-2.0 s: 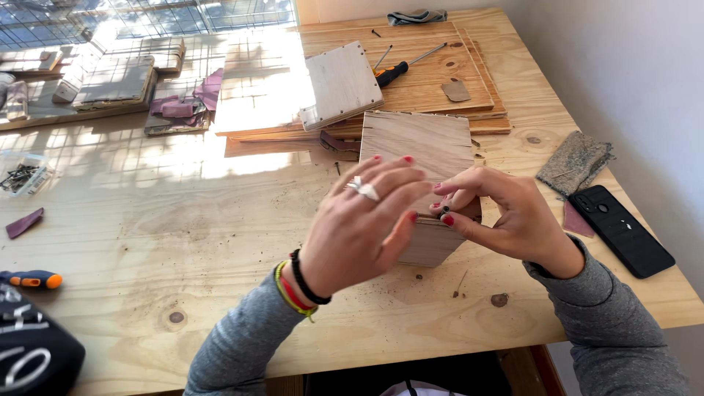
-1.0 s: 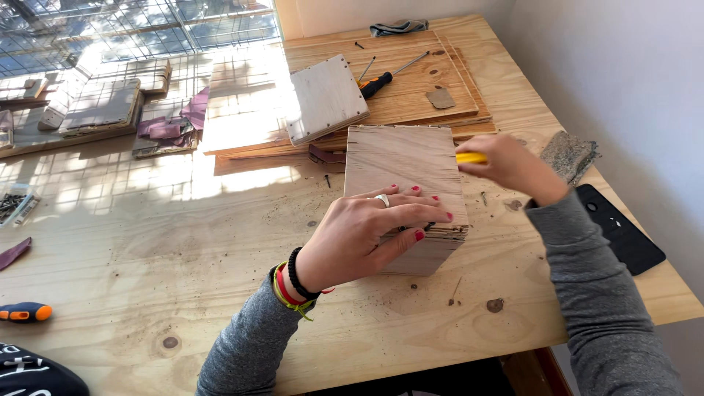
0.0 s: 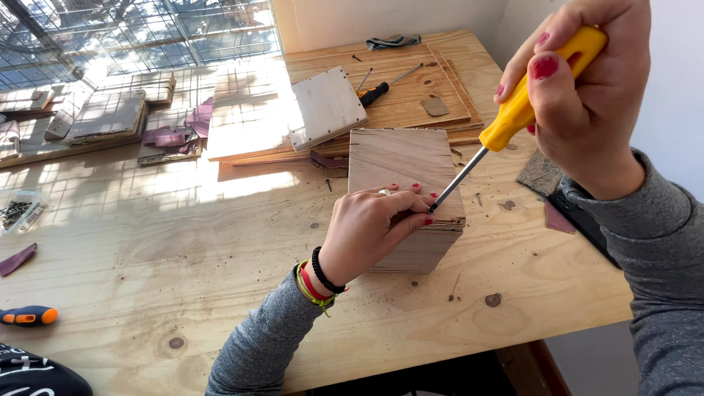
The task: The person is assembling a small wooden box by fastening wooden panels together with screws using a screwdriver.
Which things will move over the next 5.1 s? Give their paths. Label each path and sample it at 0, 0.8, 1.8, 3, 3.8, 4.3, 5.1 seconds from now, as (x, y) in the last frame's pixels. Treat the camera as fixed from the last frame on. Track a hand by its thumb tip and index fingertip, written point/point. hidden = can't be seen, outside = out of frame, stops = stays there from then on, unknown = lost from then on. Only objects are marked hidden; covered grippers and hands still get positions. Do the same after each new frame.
yellow-handled screwdriver: (508, 123) (474, 125) (486, 138) (460, 138) (455, 137) (475, 149) (450, 137)
left hand: (428, 216)/(428, 207) (426, 216)/(427, 210) (416, 230)/(422, 201) stops
right hand: (541, 49)/(558, 44) (480, 68)/(471, 44) (478, 81)/(517, 91) (469, 109)/(462, 90) (447, 142)/(453, 81) (504, 122)/(516, 132) (453, 42)/(420, 32)

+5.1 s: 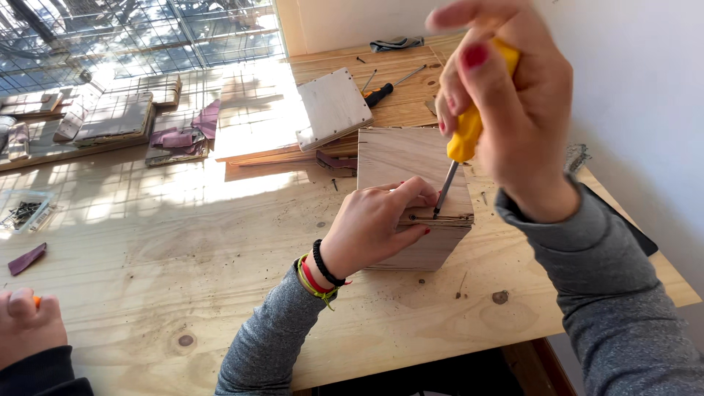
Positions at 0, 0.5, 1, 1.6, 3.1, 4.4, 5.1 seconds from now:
yellow-handled screwdriver: (466, 136) (466, 145) (477, 135) (486, 140) (501, 144) (515, 145) (468, 143)
small dark screw: (436, 215) (433, 211) (457, 199) (459, 211) (477, 209) (472, 206) (455, 215)
right hand: (472, 42)/(437, 34) (493, 119)/(458, 104) (452, 94)/(464, 97) (498, 137)/(490, 96) (557, 18)/(496, 99) (466, 124)/(501, 152) (466, 66)/(457, 73)

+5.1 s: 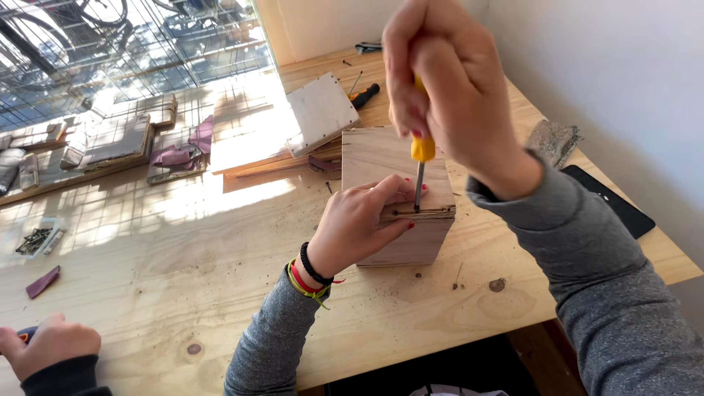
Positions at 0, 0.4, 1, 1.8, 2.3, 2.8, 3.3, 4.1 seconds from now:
yellow-handled screwdriver: (422, 141) (441, 144) (436, 154) (448, 163) (440, 134) (428, 134) (429, 133) (452, 160)
left hand: (410, 222)/(408, 197) (408, 221)/(409, 198) (408, 222)/(406, 197) (409, 224)/(406, 202) (431, 221)/(420, 191) (439, 183)/(431, 205) (424, 188)/(424, 198) (410, 233)/(414, 178)
right hand: (413, 68)/(401, 76) (450, 66)/(432, 76) (416, 96)/(406, 115) (476, 148)/(429, 158) (409, 112)/(487, 88) (438, 132)/(417, 110) (421, 150)/(431, 99) (526, 122)/(517, 125)

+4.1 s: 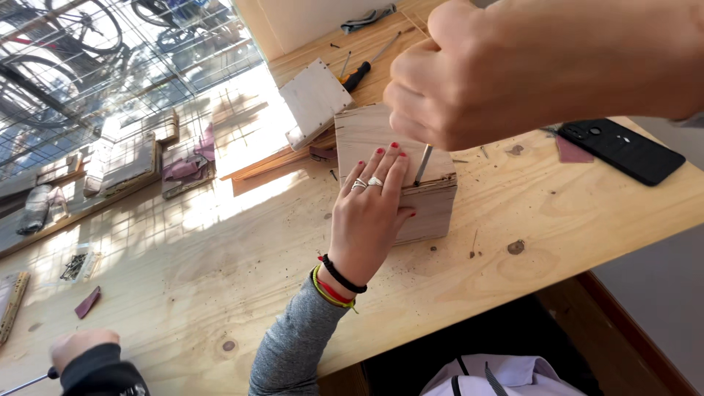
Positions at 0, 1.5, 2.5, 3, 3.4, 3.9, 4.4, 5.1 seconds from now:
yellow-handled screwdriver: (431, 137) (411, 173) (431, 143) (447, 142) (452, 142) (461, 139) (512, 124) (519, 152)
left hand: (410, 216)/(403, 159) (412, 209)/(398, 169) (413, 213)/(405, 158) (413, 212)/(408, 189) (418, 229)/(412, 179) (349, 196)/(352, 155) (355, 196)/(363, 202) (352, 169)/(361, 165)
right hand: (504, 82)/(491, 89) (398, 114)/(424, 105) (546, 113)/(486, 109) unknown

